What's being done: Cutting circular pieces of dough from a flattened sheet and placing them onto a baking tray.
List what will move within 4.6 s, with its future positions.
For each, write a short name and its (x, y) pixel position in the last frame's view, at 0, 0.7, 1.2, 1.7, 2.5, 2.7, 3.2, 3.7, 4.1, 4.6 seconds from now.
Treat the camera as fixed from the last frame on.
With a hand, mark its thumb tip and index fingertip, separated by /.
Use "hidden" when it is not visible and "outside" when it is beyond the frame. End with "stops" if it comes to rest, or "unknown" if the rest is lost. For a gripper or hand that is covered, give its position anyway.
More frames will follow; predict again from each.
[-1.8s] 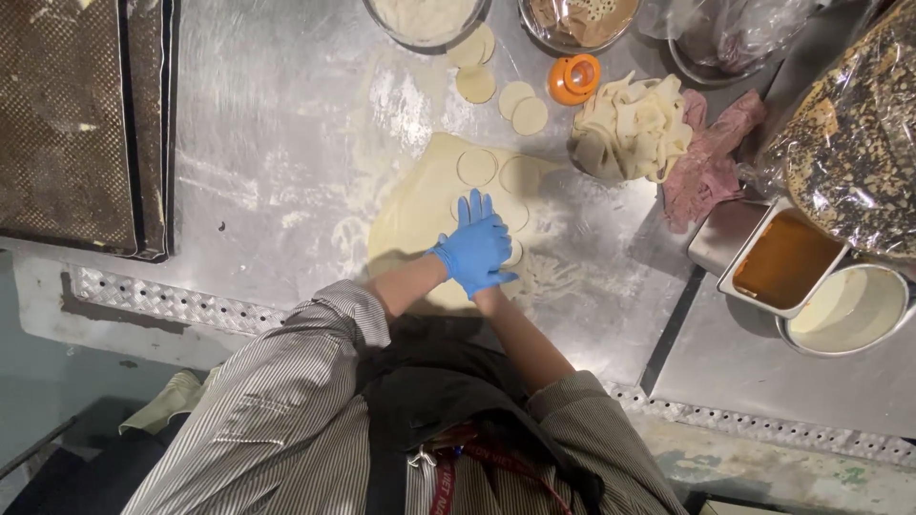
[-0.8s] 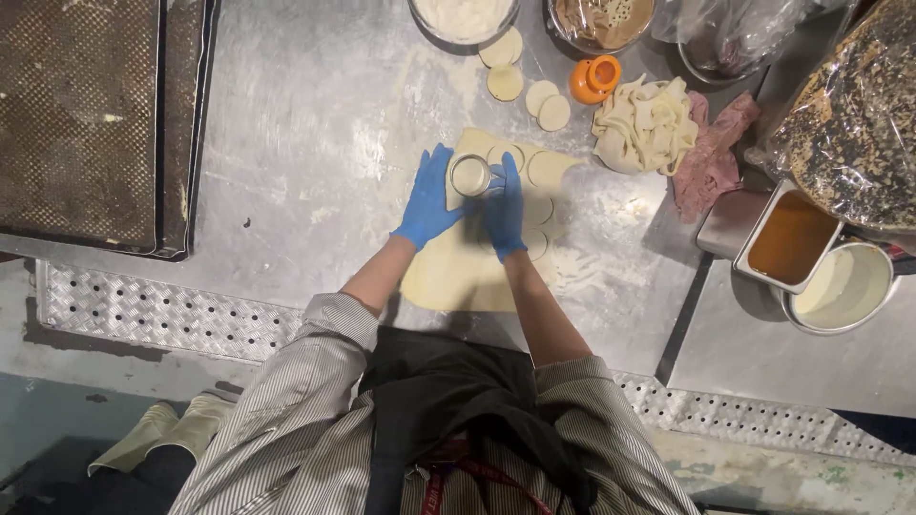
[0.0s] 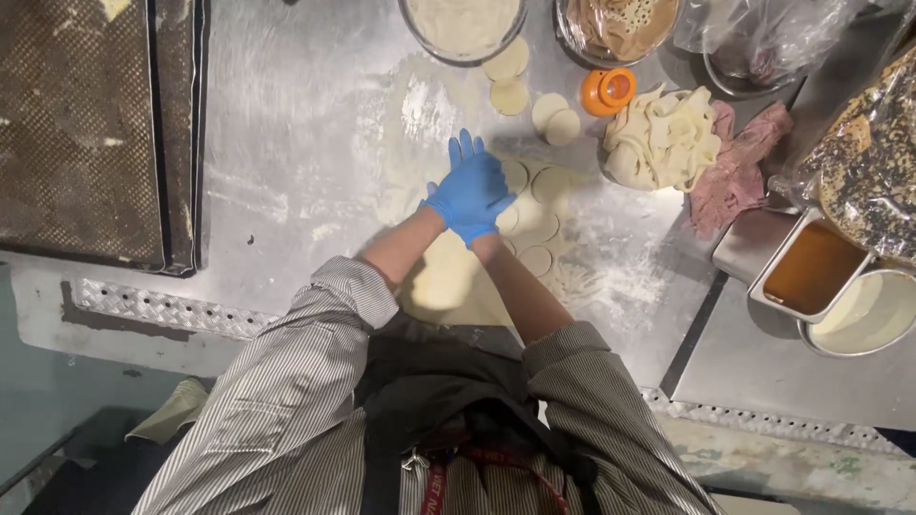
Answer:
round metal dough cutter: (459, 229) (455, 246) hidden hidden (520, 312) (522, 314) (527, 318) (532, 322) (480, 294) (476, 296)
left hand: (510, 203)/(491, 196) (456, 264)/(440, 227) (495, 285)/(481, 260) (502, 263)/(492, 246) (519, 347)/(517, 297) (544, 352)/(552, 317) (551, 357)/(538, 330) (482, 314)/(468, 271) (475, 316)/(475, 280) (517, 353)/(503, 326)
right hand: (440, 187)/(468, 147) (455, 260)/(480, 223) (423, 244)/(441, 198) (425, 240)/(444, 196) (542, 318)/(553, 295) (487, 293)/(505, 273) (474, 296)/(503, 259) (507, 310)/(545, 295) (482, 307)/(508, 277) (443, 309)/(466, 269)

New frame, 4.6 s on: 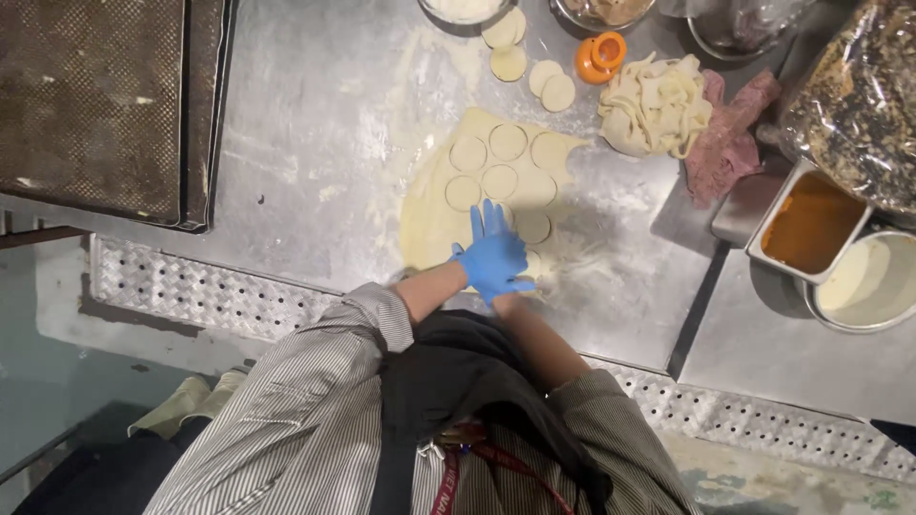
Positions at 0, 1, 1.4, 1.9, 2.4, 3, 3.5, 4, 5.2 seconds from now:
round metal dough cutter: (483, 240) (473, 240) (455, 232) hidden hidden (464, 271) (465, 270) hidden (430, 240)
left hand: (525, 288)/(511, 266) (461, 251)/(444, 198) (460, 247)/(446, 202) (497, 264)/(476, 244) (491, 251)/(488, 230) (453, 281)/(456, 239) (472, 292)/(474, 239) (488, 315)/(475, 290) (432, 256)/(426, 217)
right hand: (452, 247)/(475, 206) (467, 243)/(506, 213) (471, 228)/(485, 200) (425, 228)/(434, 186) (430, 228)/(444, 191) (456, 278)/(498, 251) (474, 262)/(490, 243) (425, 262)/(453, 225) (438, 254)/(467, 222)

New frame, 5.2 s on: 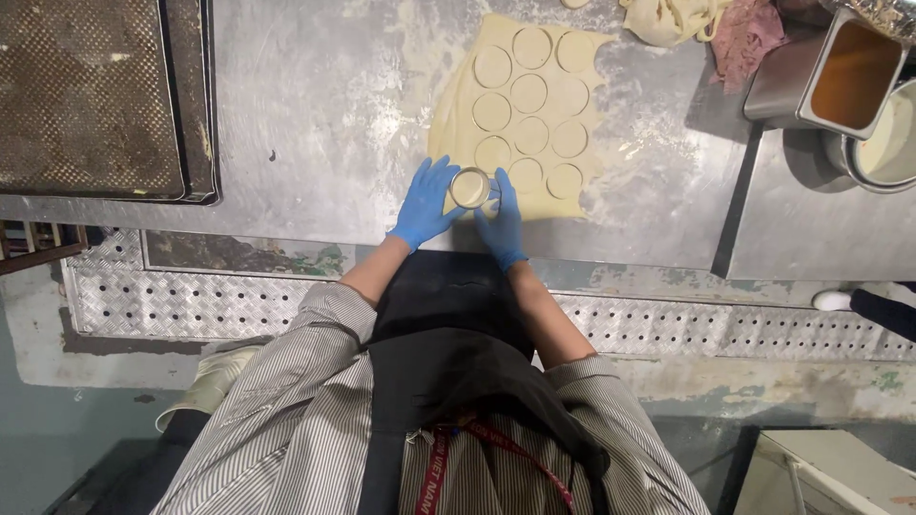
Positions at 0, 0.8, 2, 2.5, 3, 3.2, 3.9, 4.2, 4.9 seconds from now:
round metal dough cutter: (469, 187) hidden (657, 181) (592, 48) stops
left hand: (468, 209)/(459, 168) (514, 204)/(496, 182) (348, 147)/(344, 128) (529, 158)/(535, 154) (675, 430)/(707, 425) outside (692, 474)/(702, 466) outside outside
right hand: (474, 207)/(502, 169) (429, 189)/(451, 136) (636, 160)/(684, 167) (674, 234)/(662, 225) (744, 495)/(746, 439) outside outside outside outside

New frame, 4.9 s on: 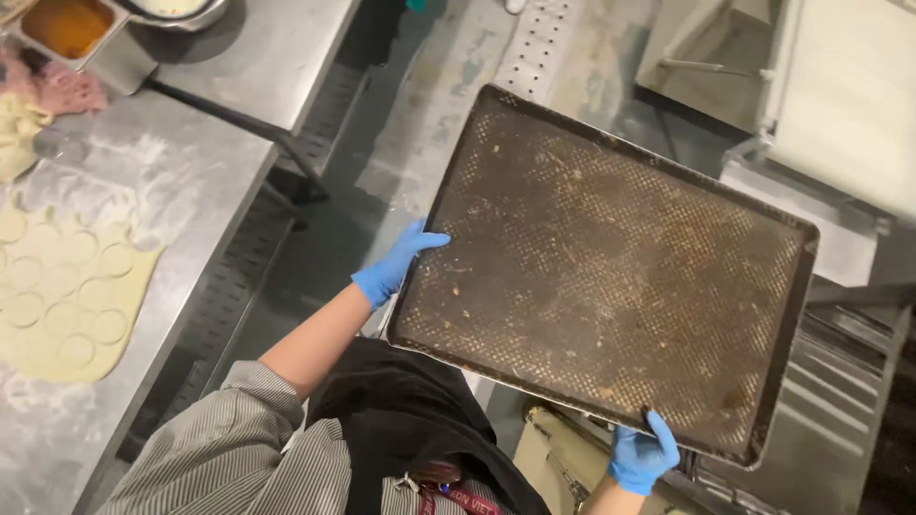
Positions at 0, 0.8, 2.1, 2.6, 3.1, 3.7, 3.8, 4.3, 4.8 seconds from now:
dark perforated baking tray: (604, 272) (411, 266) (256, 189) stops
flattened dough sheet: (60, 293) (60, 293) (60, 293) (56, 379) (27, 377) stops
round dough piece: hidden hidden hidden hidden outside (92, 227) stops
round dough piece: hidden hidden hidden hidden outside (100, 265) (120, 266) (129, 254) (129, 254)
left hand: (448, 237)/(465, 226) (296, 270)/(313, 273) outside outside outside (59, 267)/(62, 259) (27, 287)/(26, 278) outside outside
right hand: (659, 424)/(666, 396) (515, 331)/(515, 318) (48, 294)/(51, 289) outside outside/(4, 302) (87, 258)/(84, 245) (112, 259)/(108, 247) outside outside

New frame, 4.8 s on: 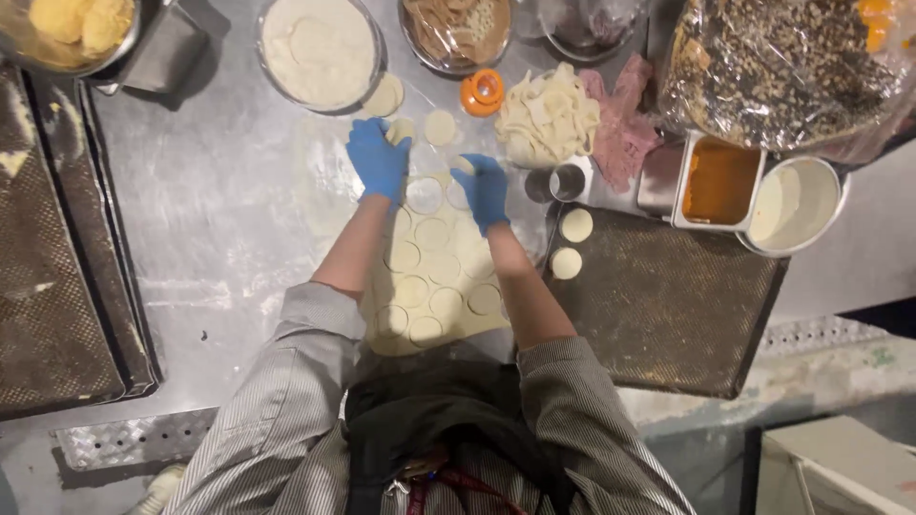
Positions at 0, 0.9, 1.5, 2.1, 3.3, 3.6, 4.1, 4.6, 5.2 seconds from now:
flattened dough sheet: (429, 265) (429, 265) (429, 265) (429, 265) (429, 265) (429, 265) (429, 265) (459, 249) (437, 245)
round dough piece: (462, 166) (560, 297) stops
round dough piece: (399, 132) (560, 336) stops
round dough piece: (439, 127) (439, 127) (439, 127) (554, 232) (627, 222) stops
round dough piece: (379, 99) (379, 99) (396, 99) (409, 127) (616, 269) (613, 260) stops
round dough piece: (392, 90) (392, 90) (406, 92) (417, 118) (547, 269) (584, 276) (595, 285) (606, 294) (606, 294)
left hand: (406, 137)/(384, 126) (553, 279)/(555, 275) (396, 102)/(372, 100) (420, 129)/(398, 114) (547, 264)/(539, 248) (575, 267)/(573, 254) (426, 221)/(421, 208) (393, 199)/(377, 197) (520, 248)/(515, 236)
right hand: (459, 172)/(468, 157) (567, 345)/(573, 327) (475, 178)/(474, 163) (543, 227)/(556, 220) (626, 251)/(649, 232) (619, 270)/(630, 257) (592, 284)/(600, 268) (512, 199)/(515, 180) (536, 267)/(536, 248)

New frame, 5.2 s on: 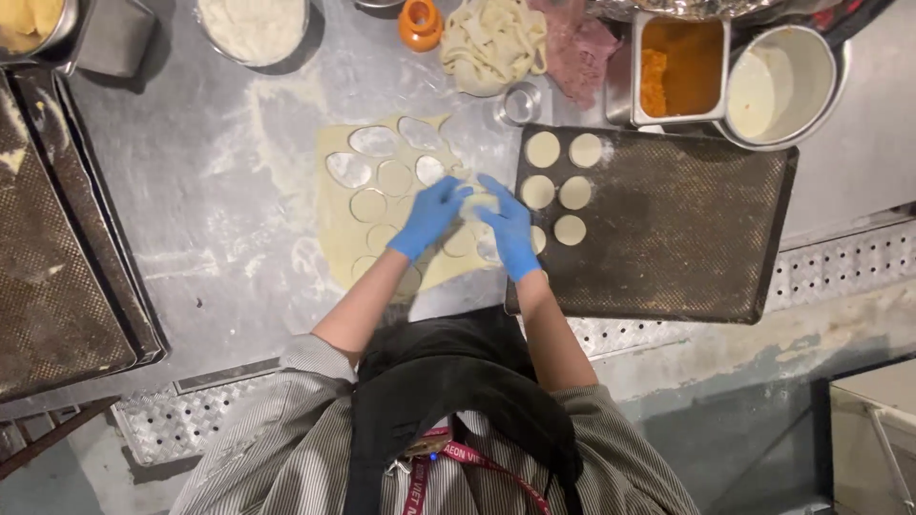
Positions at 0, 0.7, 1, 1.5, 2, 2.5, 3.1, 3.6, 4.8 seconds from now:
flattened dough sheet: (396, 207) (396, 207) (396, 207) (415, 223) (393, 218) (393, 218) (393, 218) (384, 214) (413, 223)
round dough piece: (482, 206) (566, 282) stops
round dough piece: hidden hidden hidden hidden (442, 221) (618, 206) stops
round dough piece: hidden hidden hidden hidden (403, 175) (494, 204) (609, 240) stops
left hand: (463, 195)/(462, 186) (473, 206)/(473, 196) (363, 189)/(360, 183) (373, 168)/(371, 160) (400, 183)/(392, 176) (488, 195)/(488, 179) (351, 190)/(348, 180) (348, 196)/(342, 194) (513, 228)/(517, 219)
right hand: (476, 209)/(475, 191) (624, 179)/(637, 168) (552, 164)/(563, 150) (467, 187)/(472, 180) (438, 234)/(445, 215) (615, 207)/(623, 203) (510, 212)/(512, 200) (427, 190)/(425, 175) (617, 277)/(624, 269)

